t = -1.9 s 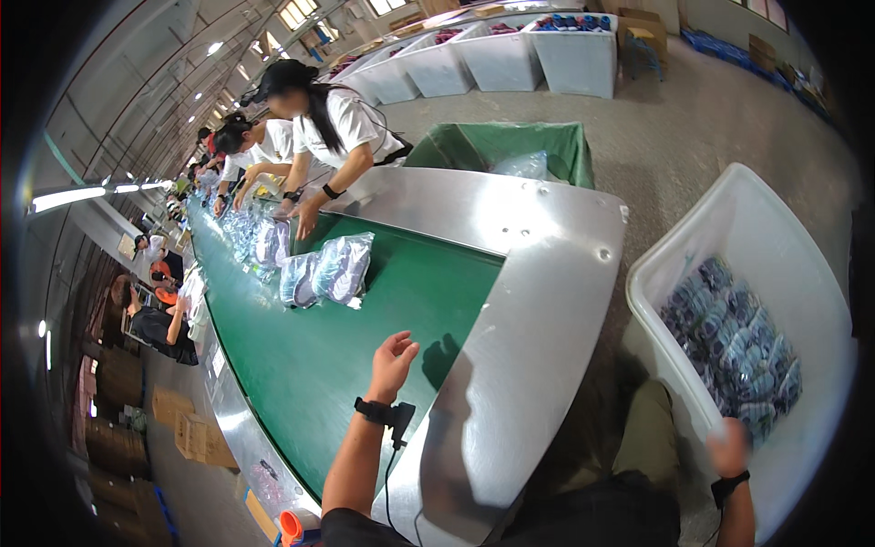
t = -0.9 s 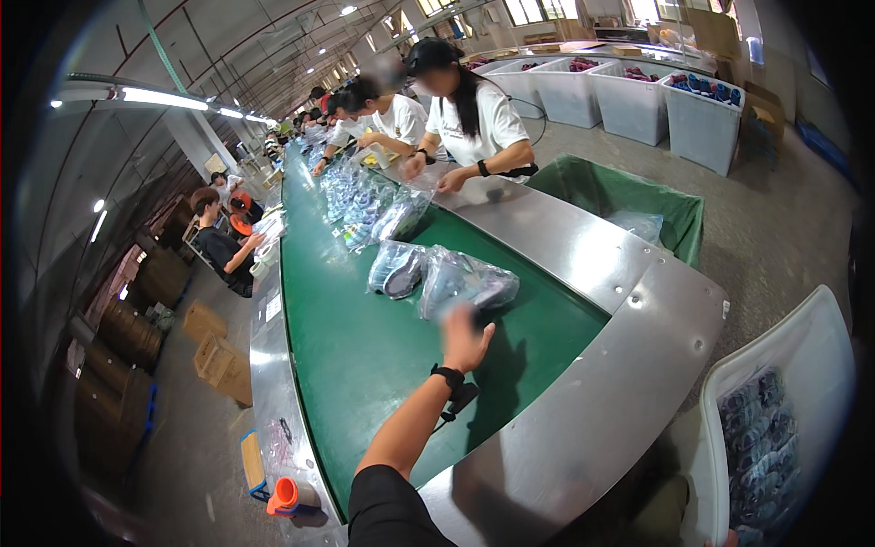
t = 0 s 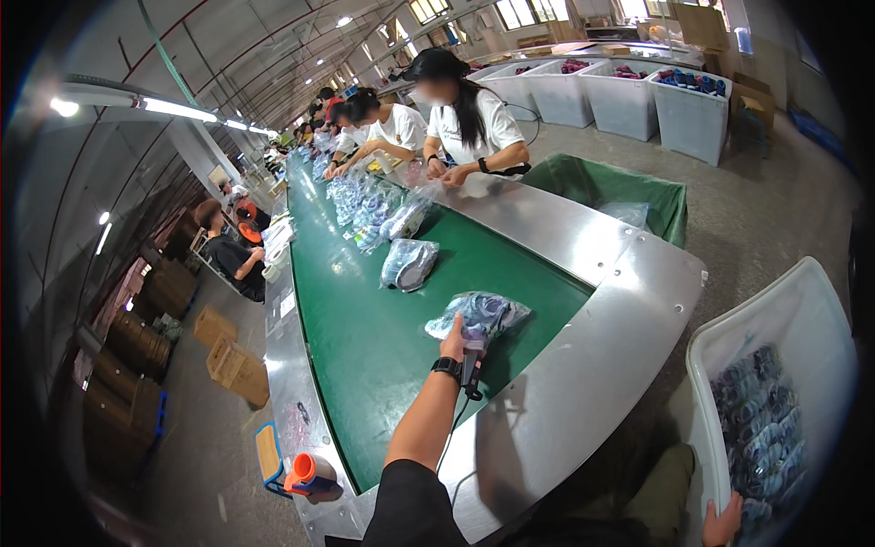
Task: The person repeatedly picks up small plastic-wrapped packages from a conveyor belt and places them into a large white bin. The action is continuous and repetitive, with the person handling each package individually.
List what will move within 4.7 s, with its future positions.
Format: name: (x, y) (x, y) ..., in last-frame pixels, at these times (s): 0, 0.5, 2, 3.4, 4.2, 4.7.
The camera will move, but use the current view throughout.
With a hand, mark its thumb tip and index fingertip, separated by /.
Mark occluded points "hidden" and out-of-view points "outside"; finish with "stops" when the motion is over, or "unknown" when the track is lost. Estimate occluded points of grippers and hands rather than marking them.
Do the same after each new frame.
bagged pair of blue-purple shoes: (479, 317) (515, 330) (647, 464) hidden hidden hidden
bagged pair of blue-purple shoes: (409, 264) (409, 264) (409, 264) (409, 264) (409, 264) (436, 287)
left hand: (459, 313)/(471, 329) (471, 323)/(497, 324) (628, 441)/(643, 441) (619, 424)/(621, 422) (539, 366)/(543, 362) (450, 299)/(431, 290)
right hand: (710, 507)/(734, 493) (716, 504)/(734, 487) (701, 471)/(686, 475) unknown

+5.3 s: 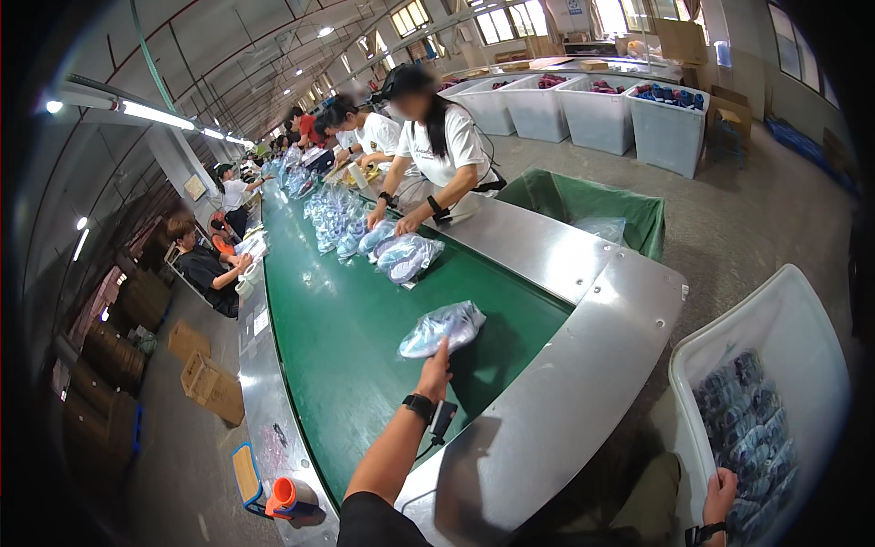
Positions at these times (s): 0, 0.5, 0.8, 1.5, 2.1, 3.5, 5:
bagged pair of blue-purple shoes: (442, 330) (446, 330) (478, 347) (663, 483) (756, 533) hidden hidden
bagged pair of blue-purple shoes: (412, 258) (412, 258) (412, 258) (412, 258) (412, 258) (435, 275) (441, 330)
left hand: (445, 341)/(442, 347) (430, 329)/(439, 333) (427, 346)/(451, 342) (597, 469)/(610, 459) (603, 448)/(609, 440) (447, 304)/(429, 294) (413, 325)/(414, 342)
right hand: (716, 479)/(719, 476) (712, 482)/(717, 475) (715, 473)/(719, 466) (669, 494)/(671, 464) unknown

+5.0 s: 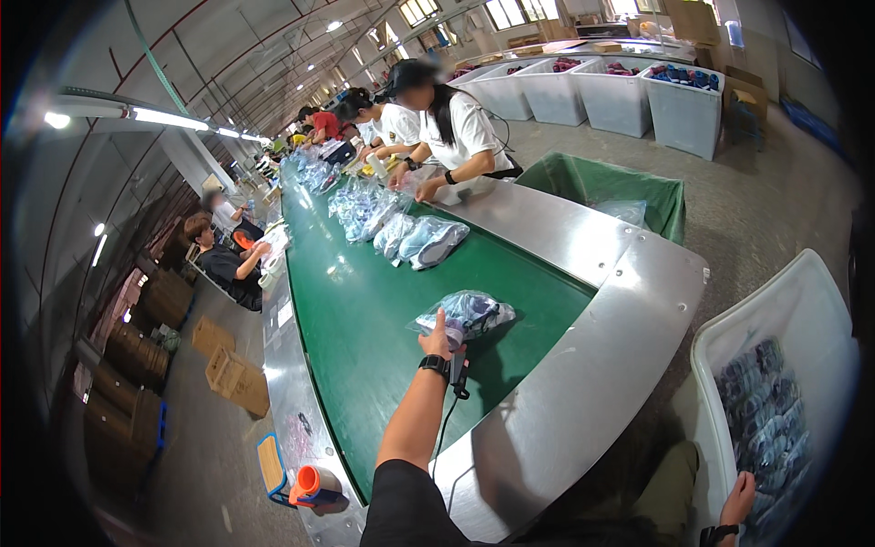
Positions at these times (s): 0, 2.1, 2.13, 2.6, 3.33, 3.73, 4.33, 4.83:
bagged pair of blue-purple shoes: (465, 316) (747, 511) (747, 511) hidden hidden hidden hidden hidden
bagged pair of blue-purple shoes: (435, 242) (435, 242) (435, 242) (435, 242) (452, 257) (453, 260) (485, 294) (493, 306)
left hand: (437, 311)/(438, 328) (612, 436)/(618, 422) (610, 434)/(617, 421) (566, 413)/(573, 406) (462, 284)/(448, 279) (466, 281)/(443, 264) (471, 296)/(482, 311) (459, 311)/(484, 310)
right hand: (745, 476)/(744, 477) (760, 527)/(765, 525) (759, 524)/(763, 522) (740, 490)/(739, 486) (746, 490)/(743, 496) (742, 493)/(742, 499) (743, 490)/(740, 495) (742, 482)/(740, 483)

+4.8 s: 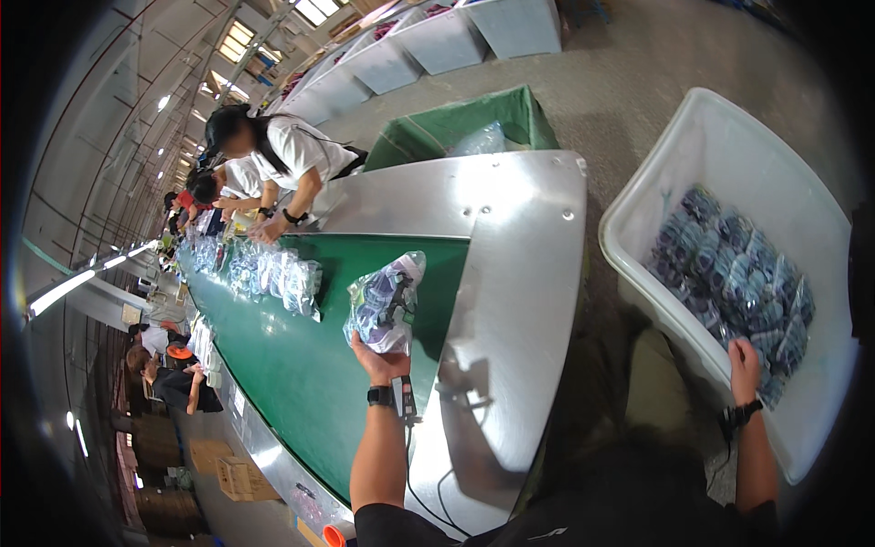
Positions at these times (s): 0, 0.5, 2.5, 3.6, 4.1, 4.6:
bagged pair of blue-purple shoes: (386, 304) (631, 390) hidden hidden hidden hidden
bagged pair of blue-purple shoes: (301, 286) (301, 286) (301, 286) (336, 294) (352, 285) (382, 318)
left hand: (352, 330)/(377, 315) (525, 384)/(549, 366) (435, 357)/(439, 349) (347, 301)/(337, 306) (377, 298)/(358, 298) (365, 328)/(392, 327)
right hand: (734, 345)/(733, 345) (637, 394)/(629, 352) (719, 341)/(721, 339) (728, 337)/(730, 343) (724, 336)/(728, 341) (719, 338)/(723, 338)

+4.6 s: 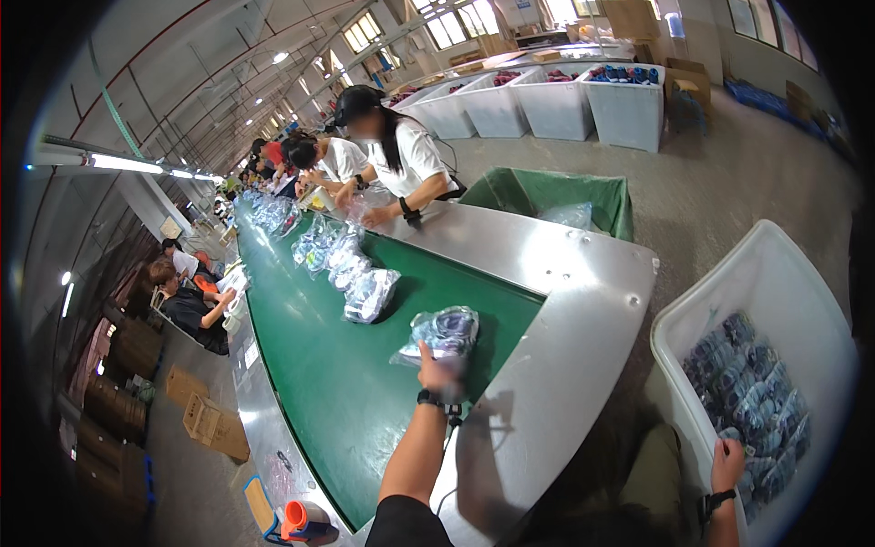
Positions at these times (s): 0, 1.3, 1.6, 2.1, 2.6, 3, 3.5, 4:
bagged pair of blue-purple shoes: (440, 336) (663, 442) (668, 451) (763, 409) (732, 430) hidden hidden hidden
bagged pair of blue-purple shoes: (370, 294) (370, 294) (370, 294) (370, 294) (370, 294) (370, 294) (370, 294) (397, 311)
left hand: (419, 340)/(440, 349) (575, 432)/(600, 427) (602, 439)/(619, 437) (575, 434)/(583, 430) (542, 430)/(552, 428) (531, 416)/(537, 408) (427, 340)/(417, 334) (415, 323)/(392, 314)
right hand: (721, 444)/(724, 446) (664, 488)/(693, 428) (686, 468)/(691, 430) (780, 412)/(780, 403) (725, 455)/(728, 445) (729, 441)/(724, 443) (729, 440)/(728, 445) (732, 438)/(730, 448)

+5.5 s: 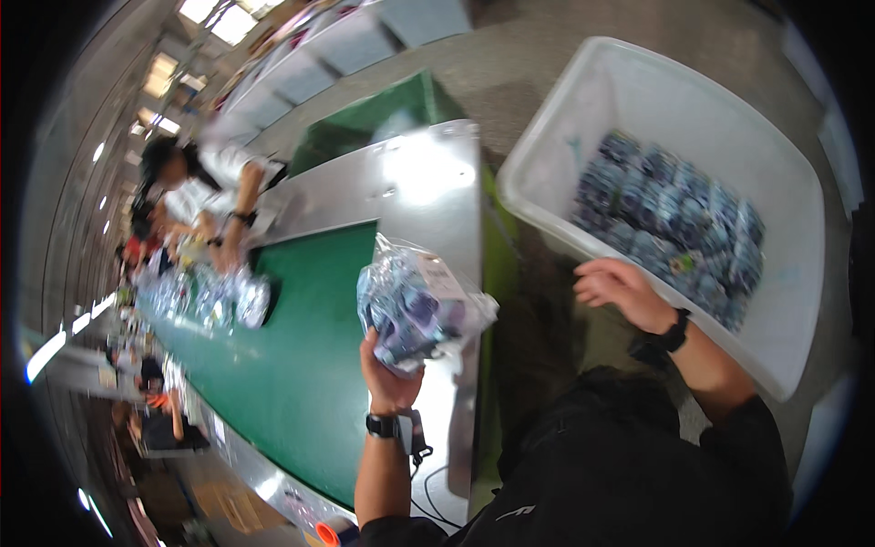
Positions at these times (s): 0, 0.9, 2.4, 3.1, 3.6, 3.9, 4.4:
bagged pair of blue-purple shoes: (417, 304) (660, 181) hidden hidden hidden hidden hidden
large white plastic bin: (670, 212) (670, 212) (690, 214) (691, 219) (701, 225) (704, 222) (709, 220)
left hand: (368, 332)/(399, 311) (437, 335)/(445, 325) (482, 307)/(496, 294) (566, 235)/(539, 213) (576, 226)/(554, 206) (551, 192)/(544, 178) (554, 231)/(556, 209)
right hand: (596, 285)/(583, 273) (665, 190)/(672, 175) (714, 349)/(724, 330) (738, 383)/(744, 362) (729, 390)/(737, 367) (714, 382)/(723, 368) (700, 376)/(706, 359)

